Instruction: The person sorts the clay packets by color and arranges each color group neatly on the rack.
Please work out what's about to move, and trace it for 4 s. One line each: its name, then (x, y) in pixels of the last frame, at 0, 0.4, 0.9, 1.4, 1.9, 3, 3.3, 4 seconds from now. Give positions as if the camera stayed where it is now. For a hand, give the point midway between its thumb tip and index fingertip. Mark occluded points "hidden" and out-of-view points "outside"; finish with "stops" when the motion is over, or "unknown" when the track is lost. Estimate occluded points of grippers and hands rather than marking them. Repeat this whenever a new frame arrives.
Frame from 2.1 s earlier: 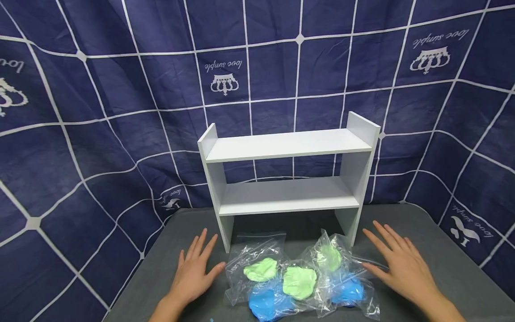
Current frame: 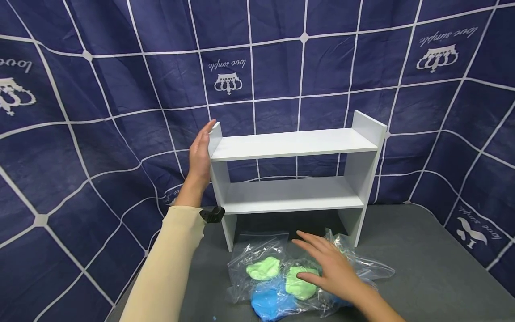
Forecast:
bag of green clay: (263, 269) (263, 269) (263, 269) (263, 269) (262, 267) (273, 250) (278, 240) (280, 186)
left hand: (205, 125) (208, 131) stops
right hand: (292, 261) (274, 260) (257, 265) (259, 271) (259, 270) (271, 253) (276, 242) (284, 186)

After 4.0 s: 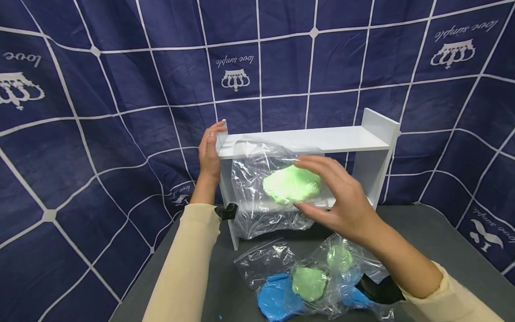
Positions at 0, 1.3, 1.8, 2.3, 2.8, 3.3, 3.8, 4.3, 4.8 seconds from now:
bag of green clay: (291, 184) (264, 135) (263, 138) stops
right hand: (294, 185) (263, 128) (262, 129) (269, 143) (284, 166) (295, 196) (300, 239) (304, 264) (304, 280)

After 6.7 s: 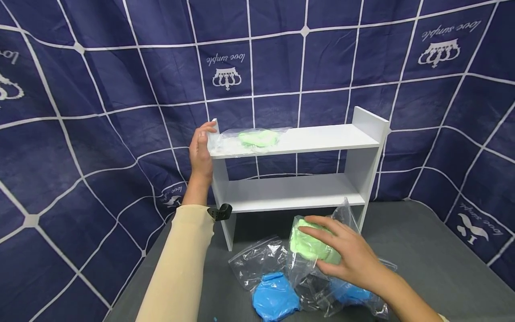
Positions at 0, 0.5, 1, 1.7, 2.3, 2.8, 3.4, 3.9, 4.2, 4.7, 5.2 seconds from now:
bag of green clay: (312, 241) (316, 192) (313, 126) (286, 133) stops
right hand: (307, 247) (312, 201) (306, 130) (281, 131) (279, 121) (302, 148) (320, 191) (322, 224) (322, 238) (326, 252) (326, 255)

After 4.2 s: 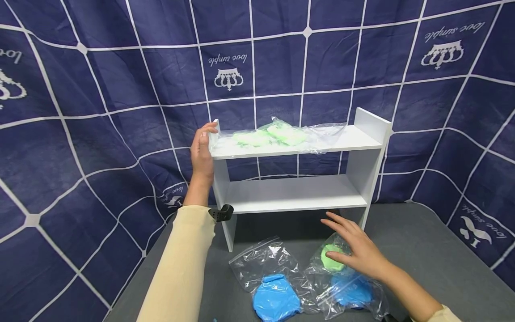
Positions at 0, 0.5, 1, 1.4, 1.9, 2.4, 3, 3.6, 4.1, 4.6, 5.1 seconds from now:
bag of round green clay: (332, 257) (332, 257) (329, 254) (329, 254) (331, 251) (332, 245) (334, 232) (334, 202) (331, 186) stops
right hand: (324, 240) (327, 254) (327, 257) (327, 257) (329, 255) (331, 248) (335, 235) (335, 205) (333, 187) (333, 188) (329, 187)

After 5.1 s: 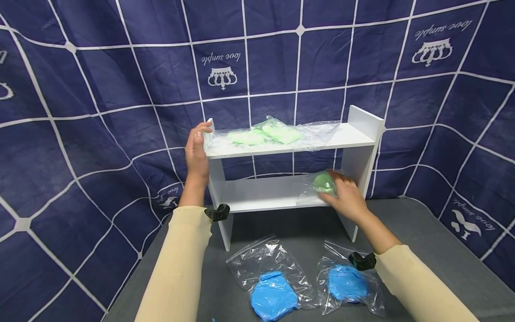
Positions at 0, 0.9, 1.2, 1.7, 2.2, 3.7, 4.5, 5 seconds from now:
bag of round green clay: (324, 184) (328, 177) (336, 160) (326, 115) (331, 123) (335, 128) stops
right hand: (324, 184) (332, 180) (345, 162) (331, 113) (331, 119) (351, 179) (338, 247) (341, 269)

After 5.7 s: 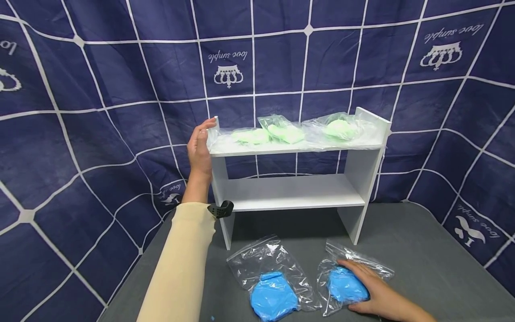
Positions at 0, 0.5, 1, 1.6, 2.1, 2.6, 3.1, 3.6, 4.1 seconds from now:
bag of blue clay: (348, 285) (348, 283) (346, 261) (339, 207) (333, 187) (327, 190) stops
right hand: (343, 289) (342, 288) (344, 264) (339, 209) (332, 188) (327, 190) (325, 189) (315, 197) (293, 225)

